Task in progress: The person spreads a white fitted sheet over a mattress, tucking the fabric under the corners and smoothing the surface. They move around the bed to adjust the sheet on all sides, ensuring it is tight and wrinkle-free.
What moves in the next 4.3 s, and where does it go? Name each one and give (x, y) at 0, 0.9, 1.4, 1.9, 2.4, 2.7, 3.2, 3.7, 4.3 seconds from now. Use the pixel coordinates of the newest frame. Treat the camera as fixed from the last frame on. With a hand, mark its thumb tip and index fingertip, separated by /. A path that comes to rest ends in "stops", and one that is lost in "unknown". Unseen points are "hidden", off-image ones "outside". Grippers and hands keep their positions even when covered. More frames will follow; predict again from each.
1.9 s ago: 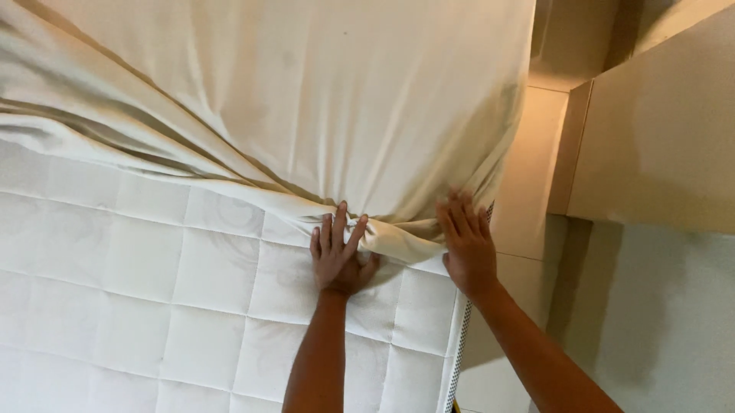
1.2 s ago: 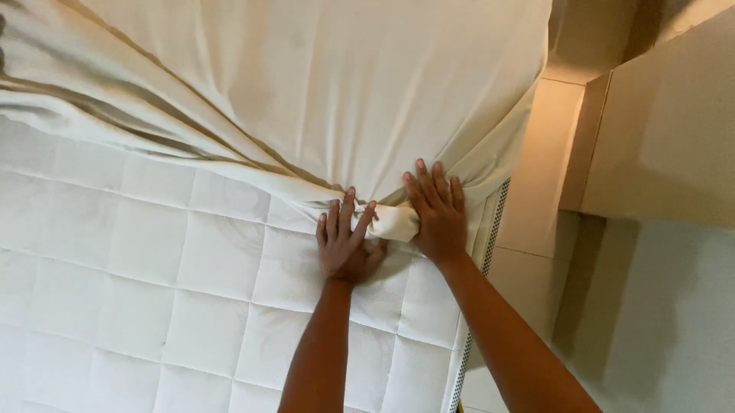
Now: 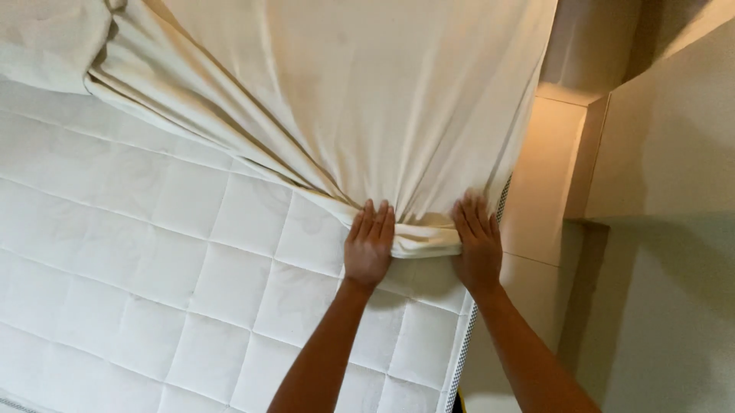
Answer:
left hand: (384, 232)/(388, 208) (389, 250)/(403, 222) (392, 253)/(400, 219) (403, 255)/(402, 219) (395, 252)/(405, 220) (396, 260)/(405, 221) (399, 255)/(407, 220) (402, 247)/(403, 215) (364, 196)/(370, 180)
right hand: (459, 242)/(457, 203) (418, 228)/(407, 201) (413, 226)/(413, 191) (416, 225)/(413, 195) (449, 205)/(438, 181) (471, 238)/(467, 205) (425, 233)/(417, 201) (419, 235)/(414, 205) (420, 240)/(414, 207)

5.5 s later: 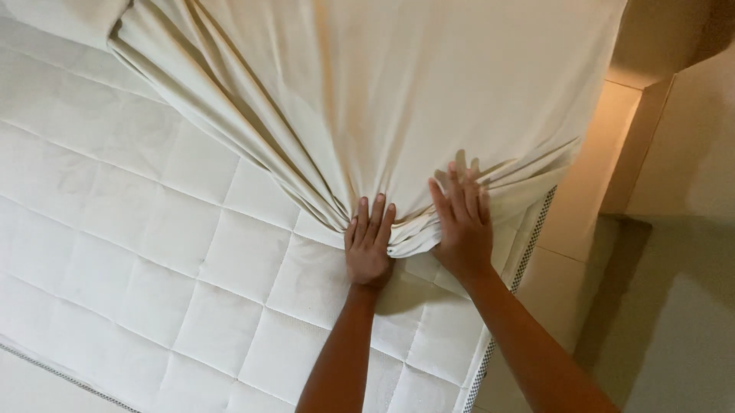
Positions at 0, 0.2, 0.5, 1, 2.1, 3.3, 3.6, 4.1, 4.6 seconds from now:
white fitted sheet: (385, 101) (385, 98) (383, 95) (379, 94) (380, 105) (364, 123) (363, 121) (373, 121) (377, 118)
left hand: (382, 231)/(390, 205) (384, 232)/(391, 207) (386, 232)/(391, 208) (379, 222)/(385, 207) (355, 270)/(352, 226) (352, 252)/(350, 225) (378, 262)/(353, 224) (429, 250)/(434, 219) (435, 253)/(439, 226)
right hand: (440, 218)/(436, 178) (414, 215)/(400, 185) (411, 216)/(400, 190) (405, 220)/(399, 188) (419, 215)/(403, 181) (450, 259)/(456, 225) (453, 255)/(459, 226) (452, 249)/(459, 222) (480, 231)/(488, 194)

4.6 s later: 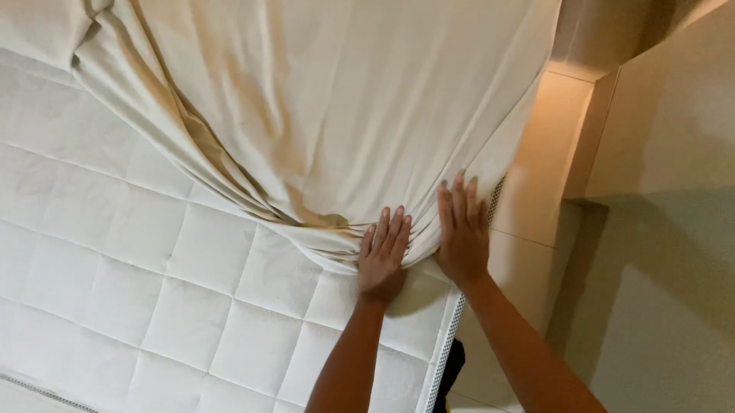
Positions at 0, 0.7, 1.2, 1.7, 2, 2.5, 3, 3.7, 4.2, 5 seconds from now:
white fitted sheet: (342, 115) (339, 108) (334, 118) (331, 120) (328, 117) (335, 122) (330, 135) (327, 131) (322, 133) (323, 145)
left hand: (404, 243)/(406, 216) (392, 251)/(416, 222) (392, 245)/(415, 217) (404, 263)/(411, 243) (372, 231)/(378, 207) (331, 285)/(337, 252) (343, 296)/(348, 273) (310, 237)/(309, 210) (311, 269)/(310, 245) (324, 308)/(329, 283)
right hand: (444, 220)/(449, 184) (472, 231)/(483, 195) (475, 222)/(480, 182) (413, 239)/(408, 212) (428, 244)/(420, 210) (431, 248)/(424, 214) (374, 278)/(364, 230) (374, 270)/(358, 241) (373, 274)/(366, 235) (409, 227)/(389, 201)

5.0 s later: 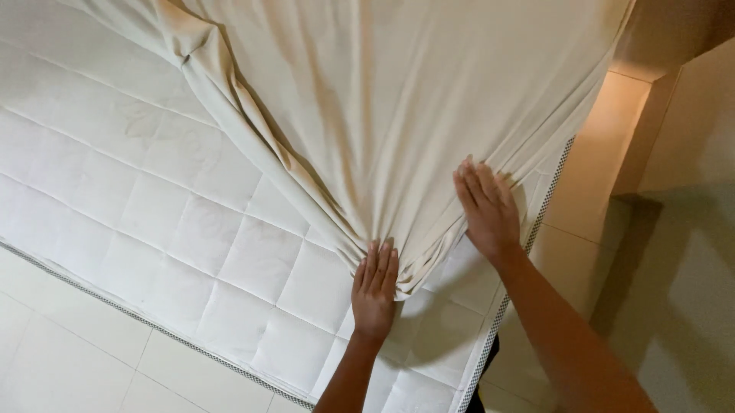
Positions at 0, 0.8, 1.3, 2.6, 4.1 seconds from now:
white fitted sheet: (396, 115) (398, 123) (397, 116) (410, 87) (392, 115)
left hand: (385, 274)/(393, 249) (403, 273)/(410, 252) (398, 287)/(380, 240) (403, 207)/(393, 170) (359, 278)/(375, 256)
right hand: (473, 201)/(456, 173) (497, 246)/(501, 208) (418, 258)/(402, 221) (413, 194)/(411, 153) (422, 275)/(403, 242)

